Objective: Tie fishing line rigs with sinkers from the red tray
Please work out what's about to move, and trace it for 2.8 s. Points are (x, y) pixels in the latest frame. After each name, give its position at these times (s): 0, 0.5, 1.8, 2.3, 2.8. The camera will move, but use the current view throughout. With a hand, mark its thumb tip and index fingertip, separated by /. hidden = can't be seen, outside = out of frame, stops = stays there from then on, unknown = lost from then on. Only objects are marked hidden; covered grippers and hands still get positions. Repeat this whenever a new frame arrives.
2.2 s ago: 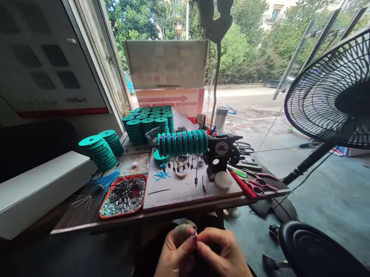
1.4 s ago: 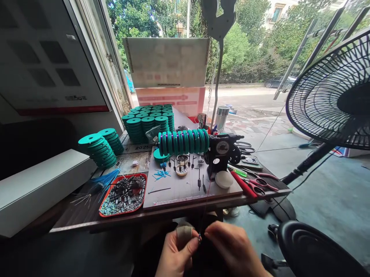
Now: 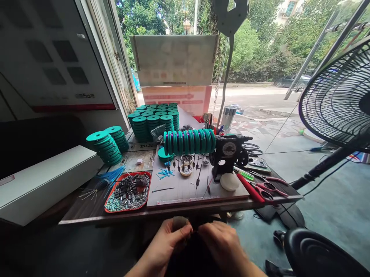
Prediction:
thin fishing line rig: (194, 230) (190, 223) (180, 220) (173, 224) (173, 224)
left hand: (195, 225)/(190, 235) (162, 208)/(152, 217) (157, 215)/(158, 213) (169, 225)/(167, 225) (169, 225)/(167, 226)
right hand: (203, 228)/(202, 240) (195, 227)/(196, 238) (187, 225)/(184, 227) (183, 228)/(178, 229) (183, 229)/(178, 230)

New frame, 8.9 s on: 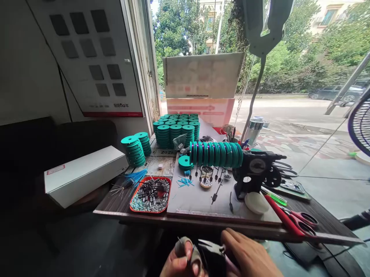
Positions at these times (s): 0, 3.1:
pink-handled pliers: (223, 255) (314, 216)
red stick-shaped tool: (283, 215) (203, 211)
thin fishing line rig: (190, 248) (196, 219)
left hand: (186, 258)/(188, 258) (212, 236)/(206, 220)
right hand: (228, 261)/(224, 257) (199, 214)/(207, 218)

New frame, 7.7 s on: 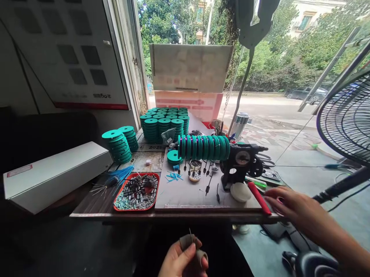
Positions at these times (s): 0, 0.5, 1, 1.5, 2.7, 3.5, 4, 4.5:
thin fishing line rig: hidden (197, 242) (220, 208) (205, 179) (197, 201) stops
right hand: (259, 202)/(257, 205) (196, 232)/(199, 241) (226, 217)/(226, 227) (207, 178)/(204, 179) (187, 250)/(194, 258) (189, 240)/(191, 249) (189, 244)/(191, 252) (195, 233)/(197, 243)

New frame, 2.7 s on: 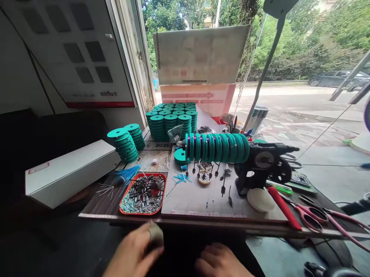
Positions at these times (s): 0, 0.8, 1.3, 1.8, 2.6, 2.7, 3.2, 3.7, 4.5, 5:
thin fishing line rig: (207, 206) (207, 206) (207, 206) (207, 206) (200, 254) (200, 254) (201, 253) (201, 252) (196, 260) (196, 263)
left hand: (167, 246)/(165, 251) (168, 189)/(170, 191) (172, 193)/(173, 196) (191, 245)/(186, 237) (197, 254)/(197, 244) (194, 248)/(195, 248) (199, 258)/(194, 268) (194, 260)/(188, 272) (198, 266)/(200, 256) (196, 264)/(190, 263)
right hand: (197, 267)/(205, 273) (199, 252)/(201, 262) (199, 256)/(201, 265) (207, 248)/(208, 258) (201, 252)/(201, 262) (202, 251)/(201, 260) (202, 247)/(202, 256) (202, 249)/(203, 258) (198, 261)/(197, 267) (199, 264)/(198, 274)

